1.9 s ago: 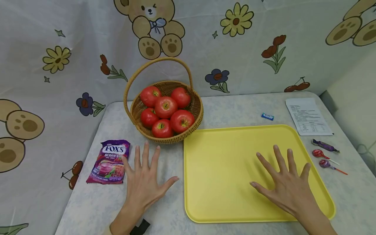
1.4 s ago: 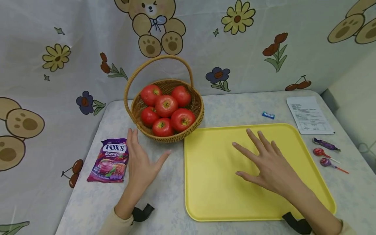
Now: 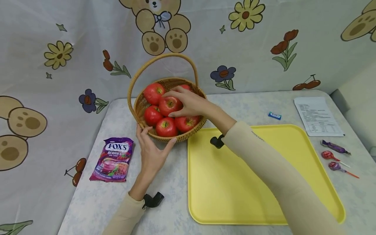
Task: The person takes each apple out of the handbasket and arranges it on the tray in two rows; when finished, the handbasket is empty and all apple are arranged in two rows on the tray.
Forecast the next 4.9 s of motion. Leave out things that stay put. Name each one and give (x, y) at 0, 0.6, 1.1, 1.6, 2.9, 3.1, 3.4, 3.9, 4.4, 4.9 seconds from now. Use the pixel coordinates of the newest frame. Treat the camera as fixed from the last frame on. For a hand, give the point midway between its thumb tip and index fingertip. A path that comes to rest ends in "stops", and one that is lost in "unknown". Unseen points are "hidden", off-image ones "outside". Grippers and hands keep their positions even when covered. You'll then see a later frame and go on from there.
red apple: (169, 106) (168, 107) (167, 106) (171, 102) (221, 143) (221, 146) (217, 145) stops
right hand: (168, 107) (165, 109) (164, 109) (168, 104) (219, 146) (219, 149) (216, 147) (215, 147) (211, 137) (186, 129)

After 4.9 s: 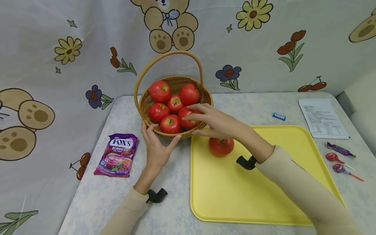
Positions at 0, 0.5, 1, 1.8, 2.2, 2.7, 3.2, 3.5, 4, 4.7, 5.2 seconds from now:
red apple: (189, 117) (189, 118) (188, 112) (188, 109) (204, 103) (235, 120) (250, 136) (249, 141) (249, 143) (249, 144) (245, 146)
right hand: (191, 127) (187, 124) (184, 113) (187, 111) (203, 107) (236, 124) (249, 139) (248, 144) (248, 146) (249, 145) (227, 125)

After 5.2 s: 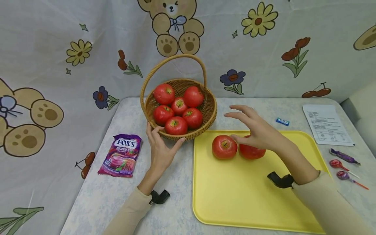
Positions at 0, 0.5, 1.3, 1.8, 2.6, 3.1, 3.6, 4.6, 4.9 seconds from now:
red apple: (176, 126) (176, 126) (176, 126) (175, 127) (175, 126) (176, 124) (190, 112) (261, 117) (278, 130)
right hand: (231, 128) (191, 123) (178, 125) (176, 130) (175, 131) (176, 126) (190, 114) (266, 122) (284, 135)

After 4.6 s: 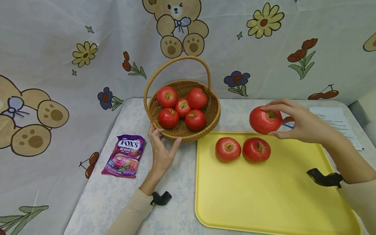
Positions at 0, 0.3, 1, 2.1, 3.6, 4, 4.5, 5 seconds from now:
red apple: (266, 119) (283, 133) (287, 149) (284, 152) (281, 149) stops
right hand: (271, 124) (289, 138) (292, 154) (286, 156) (214, 113) (192, 117) (191, 124) (192, 126)

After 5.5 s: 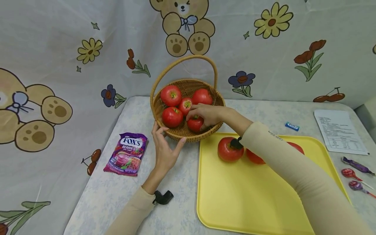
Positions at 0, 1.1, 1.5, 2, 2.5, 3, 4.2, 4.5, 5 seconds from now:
red apple: (196, 123) (203, 111) (230, 106) (278, 117) (316, 138) (322, 155) (320, 158) stops
right hand: (196, 126) (202, 114) (232, 111) (281, 123) (319, 144) (323, 160) (317, 162) (317, 160) (299, 145)

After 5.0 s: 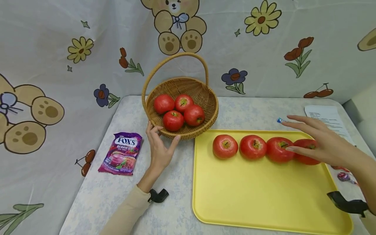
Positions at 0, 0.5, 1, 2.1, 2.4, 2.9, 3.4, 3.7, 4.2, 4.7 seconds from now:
red apple: (173, 121) (173, 121) (173, 121) (172, 121) (173, 122) (173, 123) (172, 124) (173, 123) (182, 115) (199, 113)
right hand: (290, 139) (234, 120) (191, 117) (173, 124) (173, 125) (173, 126) (172, 127) (173, 126) (181, 117) (200, 117)

